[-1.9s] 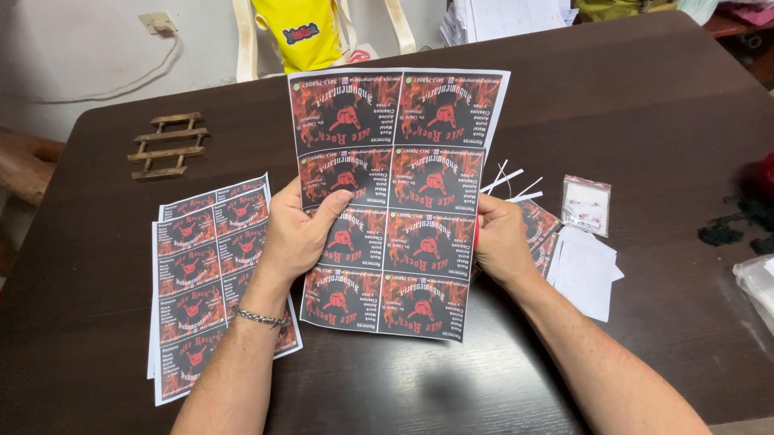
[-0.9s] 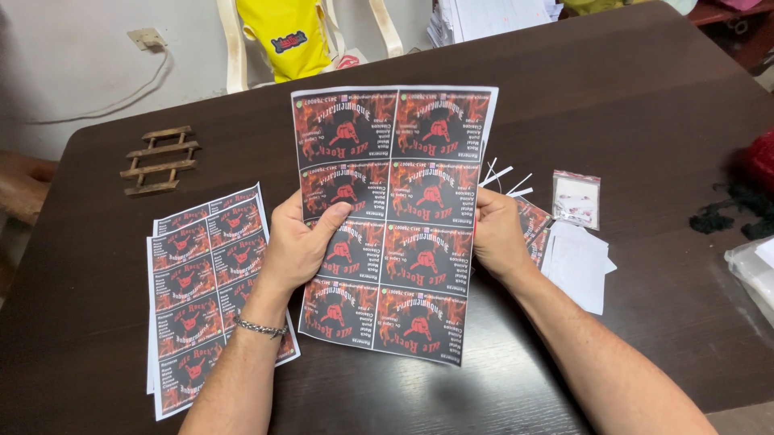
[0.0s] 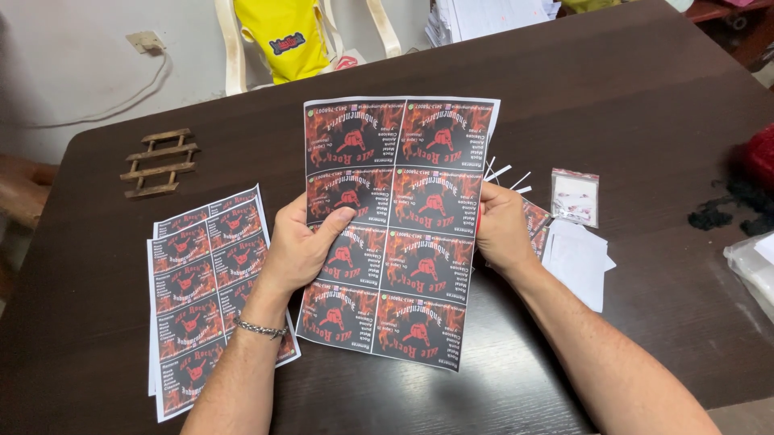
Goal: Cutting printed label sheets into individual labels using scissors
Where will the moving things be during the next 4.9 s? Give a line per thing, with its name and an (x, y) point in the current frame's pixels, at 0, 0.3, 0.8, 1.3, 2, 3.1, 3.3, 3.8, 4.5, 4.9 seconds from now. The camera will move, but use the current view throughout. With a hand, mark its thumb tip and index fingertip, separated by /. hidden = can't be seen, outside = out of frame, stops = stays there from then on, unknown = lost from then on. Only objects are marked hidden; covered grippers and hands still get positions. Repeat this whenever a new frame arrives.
printed label sheet: (389, 228) (391, 234) (393, 237) (394, 240) (394, 238) (342, 178) (340, 163) (253, 149) (273, 152) (274, 153)
red-handled scissors: (479, 220) (484, 213) (486, 211) (492, 206) (536, 162) (492, 185) (488, 182) (433, 228) (439, 222) (439, 222)
long white paper strip: hidden hidden hidden hidden (460, 280) (452, 316) (451, 319) (442, 336) stops
left hand: (354, 204)/(352, 207) (356, 208)/(354, 211) (360, 212)/(358, 213) (362, 213)/(361, 215) (357, 229)/(348, 244) (389, 226)/(405, 248) (370, 216)/(391, 243) (338, 200)/(350, 208) (350, 203)/(360, 213) (349, 203)/(360, 212)
right hand: (436, 207)/(440, 186) (442, 203)/(447, 186) (445, 197)/(451, 185) (450, 195)/(455, 183) (494, 163)/(495, 157) (447, 195)/(462, 186) (449, 193)/(459, 189) (410, 253)/(412, 242) (409, 242)/(411, 235) (410, 242)/(412, 238)

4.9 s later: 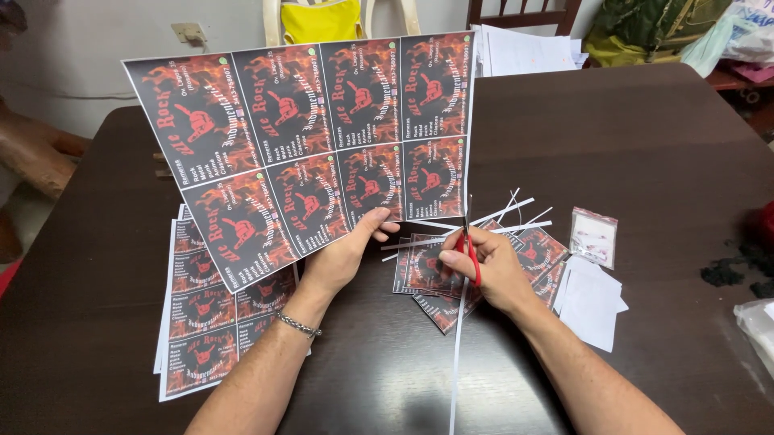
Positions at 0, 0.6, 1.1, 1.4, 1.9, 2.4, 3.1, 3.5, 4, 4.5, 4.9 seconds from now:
printed label sheet: (322, 152) (317, 149) (329, 133) (343, 133) (351, 142) (348, 139) (356, 142) (353, 146) (362, 149) (364, 151) (373, 157)
red-handled scissors: (467, 240) (467, 240) (475, 236) (480, 232) (484, 233) (483, 239) (488, 244) (488, 244) (492, 250) (490, 252) (498, 250)
left hand: (384, 210)/(392, 220) (384, 209)/(392, 220) (364, 209)/(370, 221) (356, 207)/(362, 221) (359, 208)/(366, 222) (357, 210)/(366, 225) (361, 214)/(369, 229) (361, 214)/(369, 230) (364, 218)/(370, 234) (367, 220)/(373, 235) (373, 223)/(377, 240)
right hand: (437, 255)/(438, 252) (435, 253)/(441, 257) (443, 245)/(449, 250) (449, 241)/(455, 246) (452, 241)/(456, 244) (452, 243)/(457, 249) (455, 241)/(458, 246) (455, 241)/(458, 247) (457, 243)/(460, 246) (459, 243)/(461, 243) (461, 242)/(467, 238)

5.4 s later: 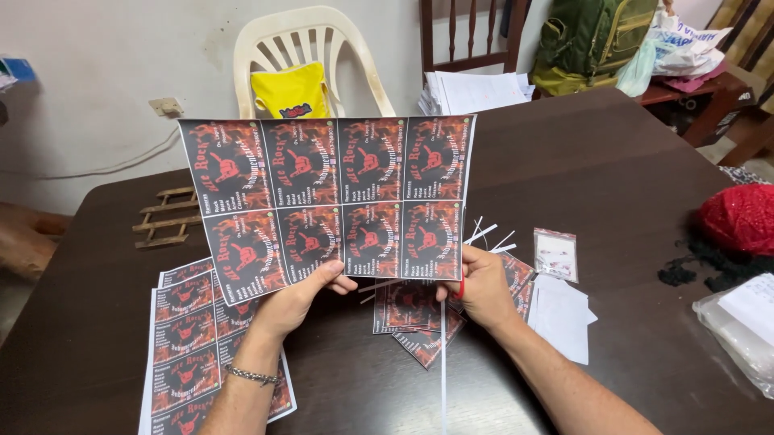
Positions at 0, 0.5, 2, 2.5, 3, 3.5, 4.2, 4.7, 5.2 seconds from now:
printed label sheet: (337, 203) (343, 206) (352, 212) (355, 215) (355, 217) (358, 220) (360, 224) stops
red-handled scissors: (462, 282) (466, 278) (472, 273) (473, 271) (473, 269) (476, 265) (478, 266) (481, 260) (483, 260)
left hand: (344, 267)/(352, 282) (346, 270)/(352, 286) (350, 275)/(355, 292) (351, 277)/(355, 293) (353, 279)/(356, 295) (353, 281)/(356, 298) (354, 285)/(358, 301) stops
right hand: (431, 272)/(433, 264) (424, 272)/(430, 252) (432, 259)/(435, 238) (436, 256)/(440, 233) (437, 256)/(441, 235) (440, 251)/(444, 228) (443, 250)/(448, 229) (445, 248)/(451, 227) (447, 246)/(453, 225)

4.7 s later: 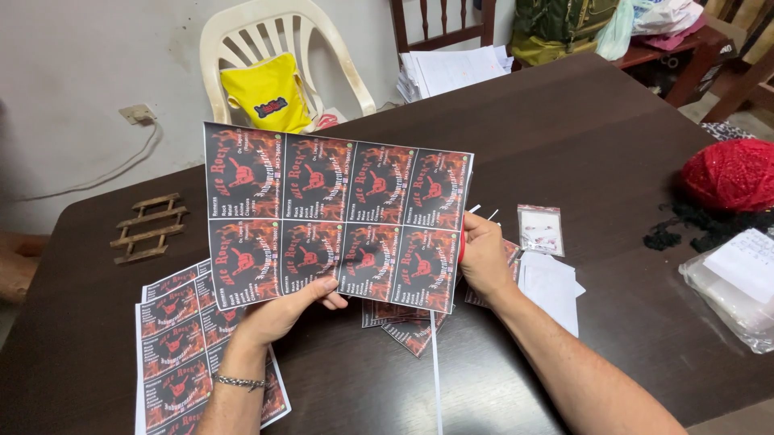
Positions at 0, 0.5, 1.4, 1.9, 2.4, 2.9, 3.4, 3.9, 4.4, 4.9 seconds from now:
printed label sheet: (340, 222) (340, 224) (341, 227) (343, 227) (339, 219) (297, 194) (274, 187) (297, 189) stops
red-handled scissors: (462, 247) (464, 246) (466, 244) (466, 245) (473, 218) (435, 242) (385, 314) (387, 307) stops
left hand: (338, 286)/(342, 299) (338, 288)/(342, 302) (337, 292)/(341, 302) (334, 292)/(337, 301) (318, 272)/(315, 277) (320, 241)/(304, 244) (277, 239)/(269, 236) (291, 242)/(279, 227) (290, 239)/(279, 233) (290, 237)/(280, 235)
right hand: (425, 237)/(429, 216) (426, 236)/(430, 214) (430, 232)/(434, 213) (431, 226)/(437, 215) (435, 228)/(445, 210) (400, 263)/(409, 249) (370, 344)/(375, 335) (371, 334)/(377, 329) stops

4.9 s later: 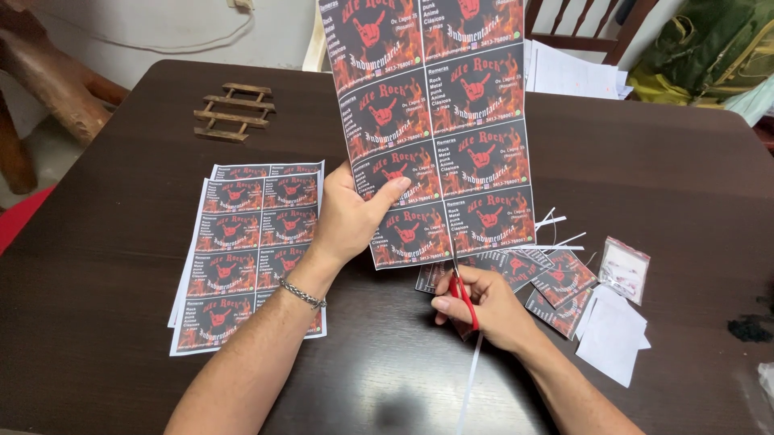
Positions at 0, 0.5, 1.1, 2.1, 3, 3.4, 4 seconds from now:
printed label sheet: (432, 130) (432, 130) (433, 130) (453, 141) (465, 147) (461, 144) (470, 150)
red-handled scissors: (458, 282) (459, 283) (458, 284) (463, 290) (467, 293) (464, 278) (475, 291)
left hand: (407, 177)/(395, 170) (405, 175)/(393, 170) (404, 175)/(394, 166) (425, 192)/(408, 179) (436, 204)/(418, 183) (429, 200)/(410, 183) (439, 208)/(422, 188)
right hand: (434, 305)/(436, 293) (433, 304)/(437, 300) (432, 302)/(439, 304) (434, 301)/(439, 304) (436, 297)/(441, 304) (441, 299)/(445, 308) (487, 300)/(437, 313)

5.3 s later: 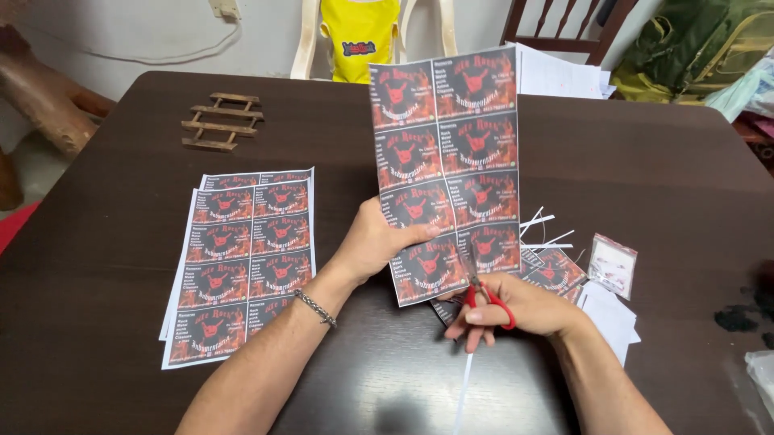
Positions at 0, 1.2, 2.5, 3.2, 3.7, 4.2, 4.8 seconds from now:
printed label sheet: (445, 178) (473, 183) (466, 171) (463, 197) (477, 175) (484, 172) (472, 178)
red-handled scissors: (476, 288) (581, 223) (469, 295) (477, 304) (475, 311) (474, 317) (460, 314)
left hand: (439, 227)/(428, 209) (415, 209)/(396, 191) (431, 226)/(422, 169) (438, 237)/(424, 165) (439, 241)/(423, 161) (441, 245)/(423, 162) (418, 221)/(387, 141)
right hand: (464, 314)/(455, 315) (533, 221)/(551, 211) (456, 317)/(446, 317) (441, 299)/(436, 290) (446, 304)/(437, 295) (448, 302)/(437, 297) (432, 308)/(420, 290)

